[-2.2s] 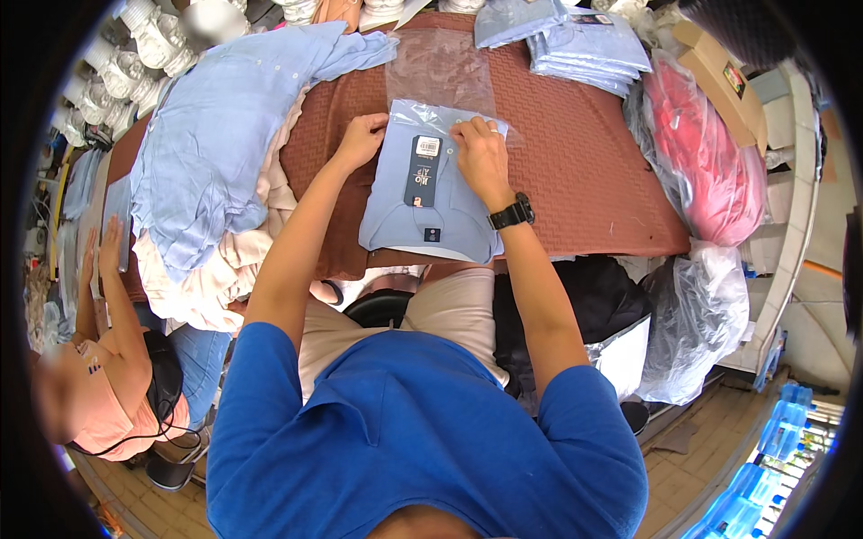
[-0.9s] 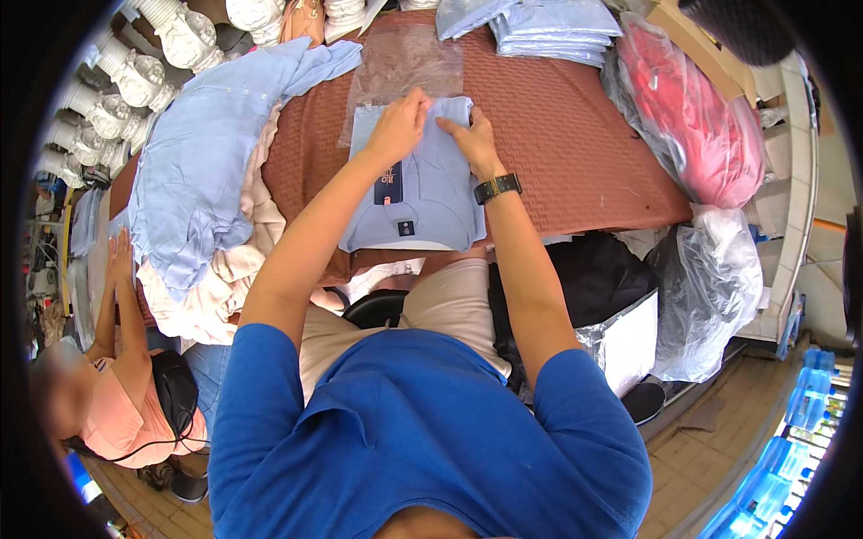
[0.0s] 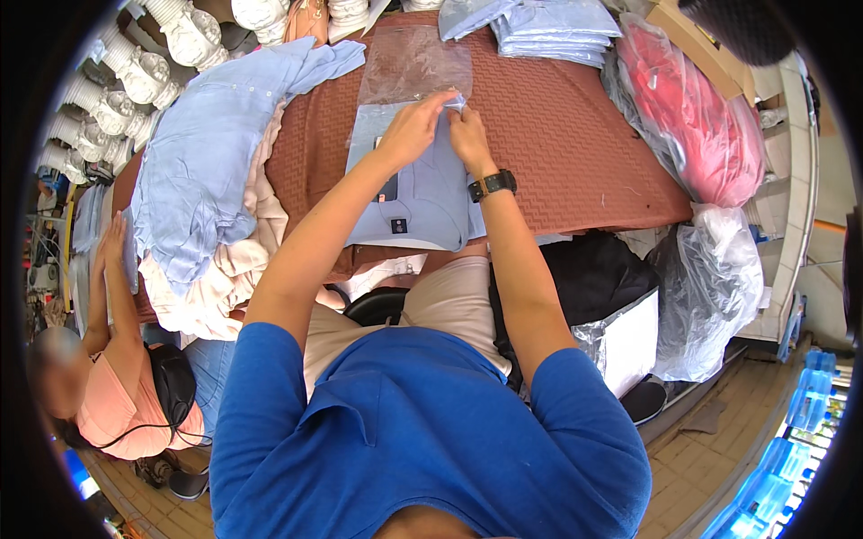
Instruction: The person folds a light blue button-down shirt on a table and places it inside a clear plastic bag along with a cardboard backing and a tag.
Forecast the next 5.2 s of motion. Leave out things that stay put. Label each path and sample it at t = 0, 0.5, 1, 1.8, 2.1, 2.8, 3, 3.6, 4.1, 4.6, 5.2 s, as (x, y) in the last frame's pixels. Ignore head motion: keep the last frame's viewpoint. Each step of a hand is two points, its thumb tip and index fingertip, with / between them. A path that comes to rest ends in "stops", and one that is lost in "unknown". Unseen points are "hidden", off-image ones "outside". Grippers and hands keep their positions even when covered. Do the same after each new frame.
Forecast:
clear plastic bag: (414, 71) (415, 72) (418, 75) (424, 80) stops
left hand: (441, 107)/(458, 89) (448, 115)/(466, 99) (440, 128)/(470, 110) (433, 147)/(465, 132) (430, 155)/(450, 138) (358, 127)/(359, 115) (359, 127)/(355, 122) (365, 152)/(363, 141) (397, 160)/(353, 134) (393, 159)/(354, 138) (396, 158)/(395, 158)
right hand: (451, 113)/(455, 100) (455, 115)/(448, 102) (455, 119)/(451, 117) (460, 138)/(460, 137) (468, 135)/(474, 132) (466, 136)/(468, 135) (466, 134)/(468, 134) (472, 141)/(493, 127) (422, 142)/(424, 140) (423, 129)/(428, 128) (432, 136)/(434, 133)

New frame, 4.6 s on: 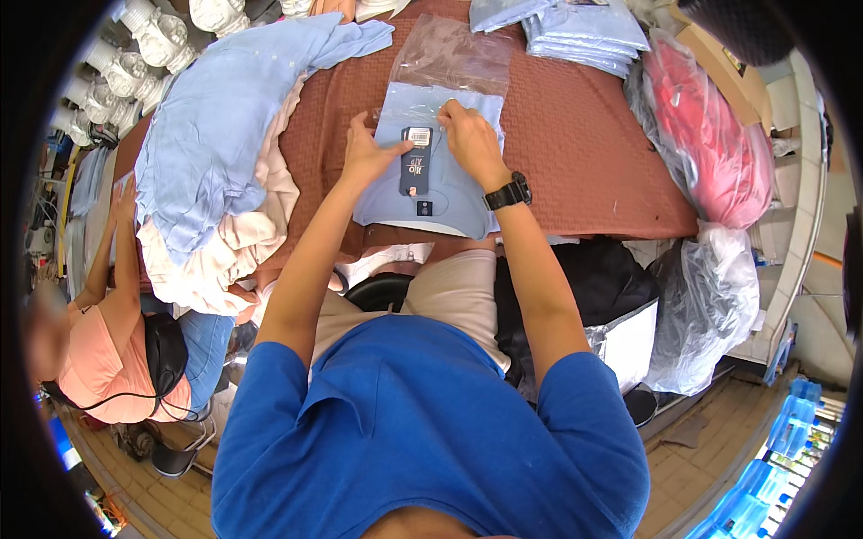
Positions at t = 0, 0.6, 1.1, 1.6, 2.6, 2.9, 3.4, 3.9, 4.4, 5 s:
left hand: (409, 144)/(370, 118) (413, 143)/(410, 142) (412, 146)/(414, 136) (417, 120)/(425, 116) (415, 122)/(403, 97) (414, 118)/(380, 92) (464, 142)/(475, 107) (489, 127)/(504, 116) (484, 133)/(502, 124) (372, 143)/(357, 131)
right hand: (444, 116)/(449, 116) (452, 124)/(455, 122) (453, 124)/(454, 117) (454, 113)/(457, 111) (434, 121)/(431, 113) (429, 137)/(426, 129) (513, 142)/(521, 137) (476, 153)/(486, 127) (475, 148)/(484, 118) (481, 156)/(497, 157)

